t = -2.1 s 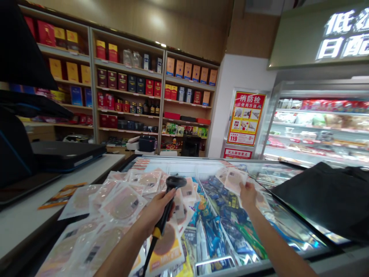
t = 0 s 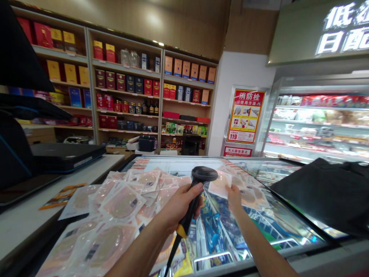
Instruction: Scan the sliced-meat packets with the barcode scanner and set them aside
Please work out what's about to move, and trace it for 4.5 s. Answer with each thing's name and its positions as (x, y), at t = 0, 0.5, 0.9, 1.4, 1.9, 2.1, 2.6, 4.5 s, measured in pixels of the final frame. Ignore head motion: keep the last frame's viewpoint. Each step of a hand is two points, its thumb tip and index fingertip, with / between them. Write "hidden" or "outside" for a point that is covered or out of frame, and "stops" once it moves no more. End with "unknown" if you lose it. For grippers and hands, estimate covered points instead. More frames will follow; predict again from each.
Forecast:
black and yellow barcode scanner: (195, 195) (190, 199) (186, 204) (182, 200) (161, 196) (162, 196) (158, 200) hidden
sliced-meat packet: (220, 184) (221, 185) (221, 185) (220, 184) (191, 190) (189, 191) (185, 192) hidden
left hand: (203, 184)/(202, 196) (198, 187)/(199, 197) (194, 192)/(194, 204) (188, 189)/(188, 200) (167, 185)/(167, 196) (167, 186)/(168, 196) (163, 187)/(165, 196) unknown
right hand: (226, 185)/(226, 185) (226, 186)/(227, 186) (227, 186)/(227, 186) (226, 186)/(226, 185) (197, 188)/(197, 184) (193, 190)/(202, 181) (168, 216)/(174, 194) (227, 187)/(226, 178)

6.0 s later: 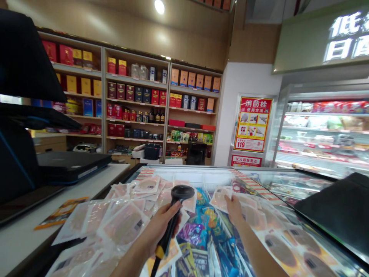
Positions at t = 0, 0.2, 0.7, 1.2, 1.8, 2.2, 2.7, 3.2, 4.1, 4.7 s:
black and yellow barcode scanner: (175, 212) (177, 214) (181, 228) (164, 220) (121, 214) (135, 212) (175, 212) (186, 218) (181, 223) (190, 227)
sliced-meat packet: (222, 199) (222, 196) (212, 197) (209, 201) (169, 221) (172, 232) hidden hidden hidden hidden
sliced-meat packet: hidden hidden hidden hidden hidden (255, 217) (255, 217) (254, 213) (220, 203) (222, 203)
left hand: (181, 201)/(180, 213) (183, 202)/(182, 215) (189, 213)/(188, 225) (171, 208)/(170, 220) (131, 200)/(130, 212) (143, 198)/(143, 210) (181, 200)/(180, 213) (192, 206)/(191, 217) (188, 209)/(188, 218) (196, 213)/(198, 227)
right hand: (225, 195)/(224, 195) (228, 194)/(227, 190) (219, 195)/(217, 191) (215, 197)/(214, 194) (181, 205)/(180, 201) (194, 202)/(194, 196) unknown

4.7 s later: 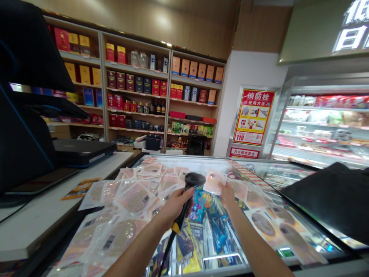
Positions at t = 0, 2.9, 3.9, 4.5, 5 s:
black and yellow barcode scanner: (188, 198) (184, 197) (186, 199) (190, 202) (175, 197)
sliced-meat packet: hidden hidden (221, 186) (216, 184) (210, 185)
left hand: (193, 188)/(194, 199) (189, 188)/(187, 198) (192, 188)/(191, 199) (196, 192)/(195, 202) (182, 186)/(181, 196)

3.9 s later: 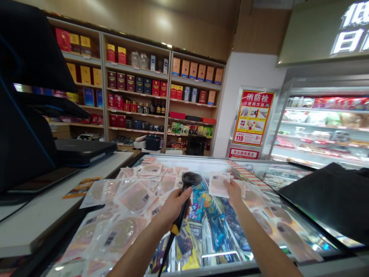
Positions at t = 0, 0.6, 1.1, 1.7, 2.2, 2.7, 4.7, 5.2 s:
black and yellow barcode scanner: (186, 198) (189, 200) (175, 195) (135, 199) (134, 199) (165, 195) (183, 199) (163, 194)
sliced-meat packet: (220, 185) (214, 183) (209, 184) (178, 190) (170, 193) (178, 193) hidden hidden
sliced-meat packet: hidden hidden hidden (221, 183) (221, 183) (223, 182) (207, 183) (197, 185)
left hand: (192, 187)/(190, 198) (195, 191)/(194, 200) (182, 185)/(180, 195) (144, 187)/(143, 199) (143, 186)/(142, 197) (172, 186)/(171, 195) (189, 189)/(188, 199) (170, 184)/(168, 194)
right hand: (225, 181)/(224, 180) (220, 180)/(221, 179) (216, 179)/(216, 178) (187, 182)/(188, 181) (180, 186)/(184, 183) (225, 183)/(226, 178) (214, 178)/(214, 179) unknown

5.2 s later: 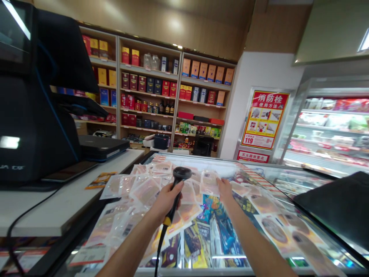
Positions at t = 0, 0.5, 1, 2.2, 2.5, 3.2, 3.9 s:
black and yellow barcode scanner: (176, 191) (150, 191) (168, 193) (200, 200) (204, 200) (192, 195) (152, 193)
sliced-meat packet: (209, 185) (199, 186) (188, 188) (188, 188) (188, 188) hidden hidden
sliced-meat packet: (239, 188) (239, 188) (239, 188) (234, 193) (232, 184) (221, 182) (183, 182)
left hand: (184, 182)/(182, 191) (158, 180)/(156, 192) (175, 184)/(173, 193) (207, 190)/(204, 200) (210, 190)/(209, 201) (198, 185)/(197, 195) (160, 182)/(159, 193)

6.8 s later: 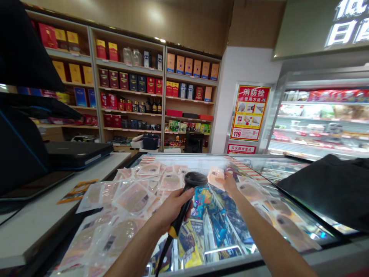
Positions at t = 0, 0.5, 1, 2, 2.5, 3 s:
black and yellow barcode scanner: (187, 199) (188, 201) (172, 195) (191, 201) (203, 198) (194, 198)
sliced-meat packet: (217, 178) (217, 177) (202, 183) hidden hidden hidden
sliced-meat packet: (250, 190) (250, 190) (250, 190) (250, 190) (242, 192) (229, 181)
left hand: (194, 188)/(196, 196) (194, 191)/(193, 202) (178, 186)/(177, 196) (200, 193)/(197, 203) (211, 190)/(207, 202) (199, 189)/(199, 202)
right hand: (217, 178)/(221, 174) (217, 176)/(222, 172) (205, 182)/(210, 174) (245, 206)/(250, 192) (242, 199)/(250, 189) (233, 180)/(233, 175)

